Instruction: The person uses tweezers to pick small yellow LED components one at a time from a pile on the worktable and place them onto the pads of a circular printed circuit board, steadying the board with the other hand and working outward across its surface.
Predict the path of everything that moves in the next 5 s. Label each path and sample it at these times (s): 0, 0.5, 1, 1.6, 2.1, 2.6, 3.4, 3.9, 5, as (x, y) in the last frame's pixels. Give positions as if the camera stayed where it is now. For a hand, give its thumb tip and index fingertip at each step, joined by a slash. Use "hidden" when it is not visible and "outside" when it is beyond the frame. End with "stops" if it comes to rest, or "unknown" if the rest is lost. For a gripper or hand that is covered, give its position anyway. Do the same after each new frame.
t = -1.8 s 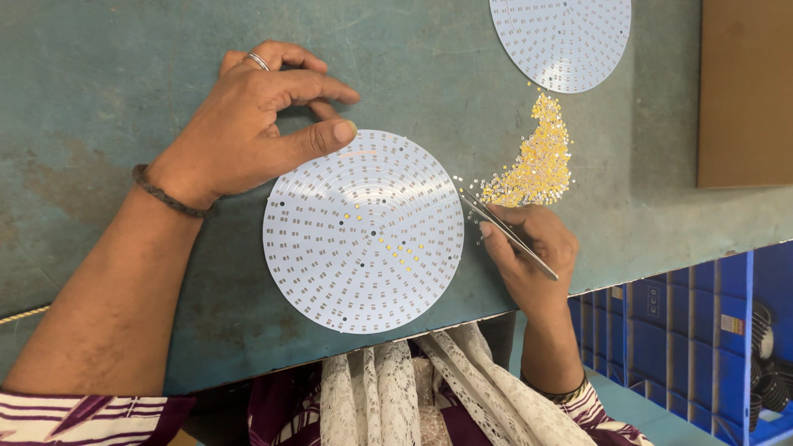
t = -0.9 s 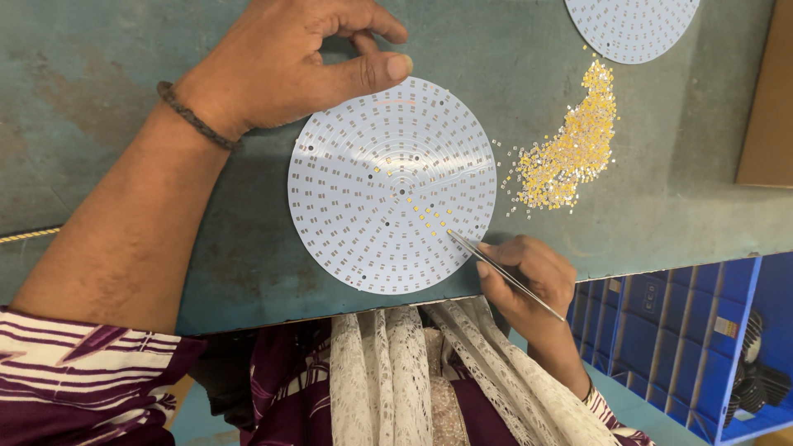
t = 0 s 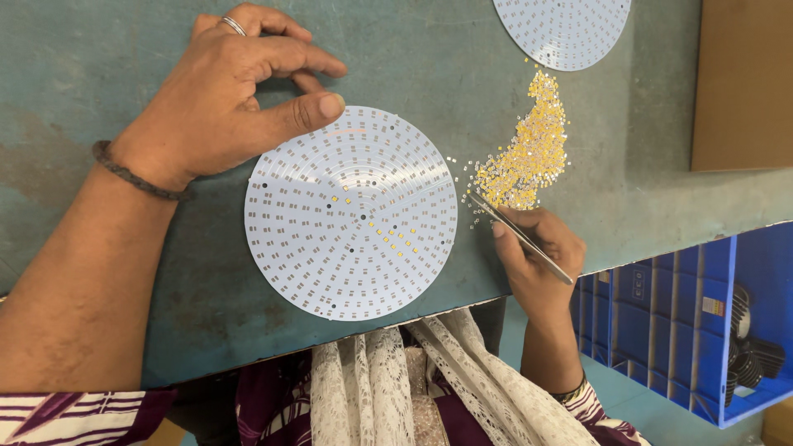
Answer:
metal tweezers: (522, 239) (499, 263) (493, 253) (540, 262) (536, 270) (522, 284) (516, 294) (522, 292) (499, 286)
left hand: (340, 119)/(334, 77) (355, 107)/(340, 66) (347, 108)/(336, 69) (341, 112)/(335, 72) (343, 116)/(329, 73) (333, 115)/(324, 75) (336, 118)/(320, 77) (334, 116)/(319, 78) (344, 115)/(333, 68)
right hand: (498, 223)/(506, 215) (470, 257)/(480, 251) (468, 255)/(477, 245) (516, 248)/(527, 248) (510, 241)/(523, 243) (495, 268)/(512, 267) (486, 284)/(501, 278) (492, 278)/(510, 279) (471, 279)/(486, 274)

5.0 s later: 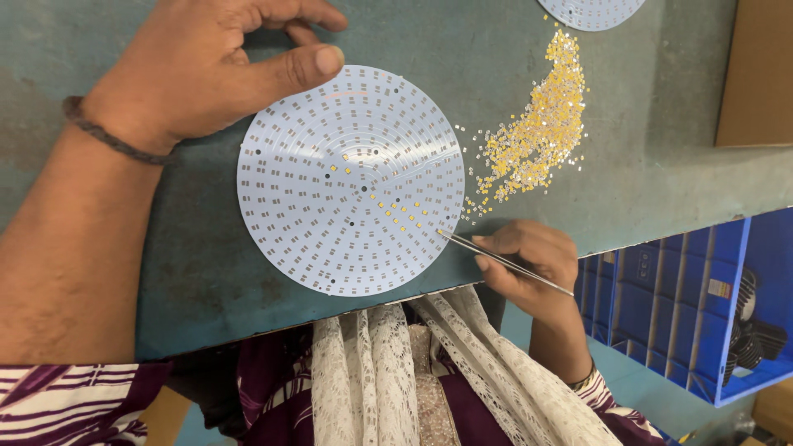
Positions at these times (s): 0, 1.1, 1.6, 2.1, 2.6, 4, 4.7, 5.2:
metal tweezers: (507, 263) (528, 248) (512, 232) (549, 227) (542, 230) (525, 216) (554, 213) (549, 222)
right hand: (478, 255)/(493, 251) (499, 238)/(517, 238) (480, 230)/(488, 218) (510, 215)/(521, 210) (505, 222)/(519, 215) (496, 219)/(500, 205) (518, 200)/(528, 193) (515, 215)/(522, 206)

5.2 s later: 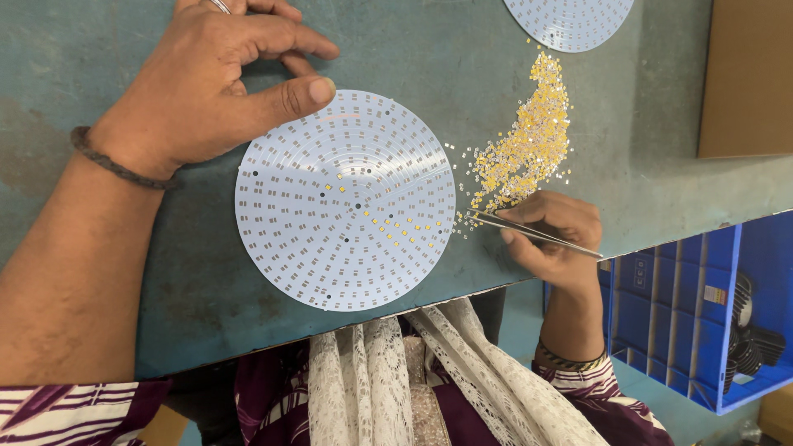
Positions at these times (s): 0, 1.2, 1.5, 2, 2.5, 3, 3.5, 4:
metal tweezers: (538, 235) (516, 241) (522, 242) (542, 242) (532, 242) (523, 230) (548, 250) (543, 246)
right hand: (505, 229)/(512, 220) (489, 238)/(497, 228) (491, 240)/(499, 231) (509, 232)/(518, 225) (499, 237)/(509, 228) (494, 230)/(499, 217) (519, 243)/(532, 238) (513, 240)/(526, 235)

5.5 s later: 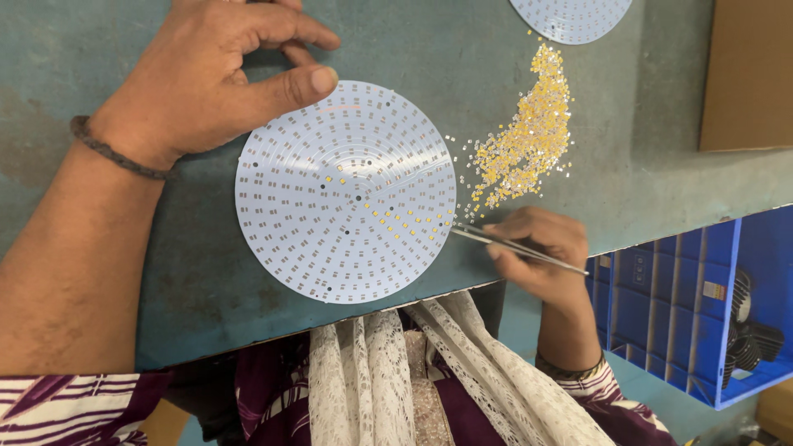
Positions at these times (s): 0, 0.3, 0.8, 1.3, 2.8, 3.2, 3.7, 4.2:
metal tweezers: (520, 249) (542, 240) (538, 240) (495, 255) (530, 249) (483, 275) (531, 257) (534, 255)
right hand: (489, 244)/(500, 235) (513, 230)/(526, 226) (510, 230)/(525, 226) (463, 251)/(475, 243) (499, 237)/(511, 235) (452, 262)/(469, 259) (504, 242)/(516, 239) (509, 241)/(522, 239)

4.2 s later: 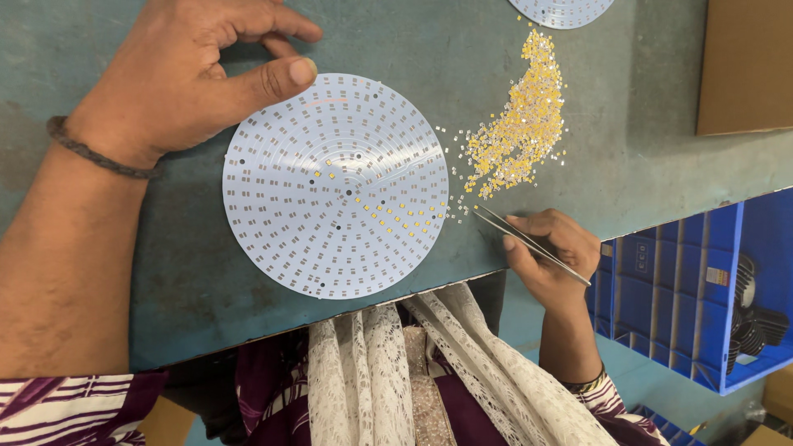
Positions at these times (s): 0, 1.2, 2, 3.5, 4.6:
metal tweezers: (532, 245) (506, 260) (547, 226) (510, 260) (521, 234)
right hand: (506, 232)/(519, 230) (477, 250)/(492, 250) (512, 208)/(519, 205) (481, 249)/(498, 250) (495, 218)/(507, 215)

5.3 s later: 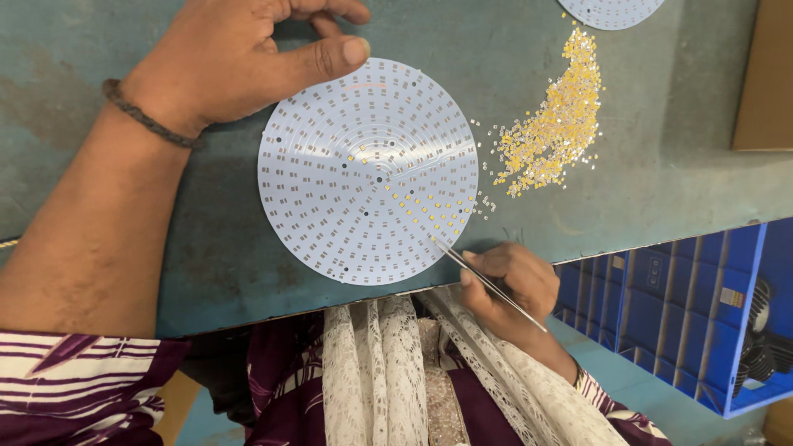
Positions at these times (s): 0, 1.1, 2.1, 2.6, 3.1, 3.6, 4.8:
metal tweezers: (489, 284) (538, 251) (528, 258) (471, 278) (552, 254) (541, 259) (488, 289)
right hand: (461, 266)/(478, 264) (519, 229)/(531, 230) (503, 237)/(516, 240) (445, 258)/(463, 258) (536, 230)/(547, 230) (519, 240)/(536, 242) (461, 266)/(478, 267)

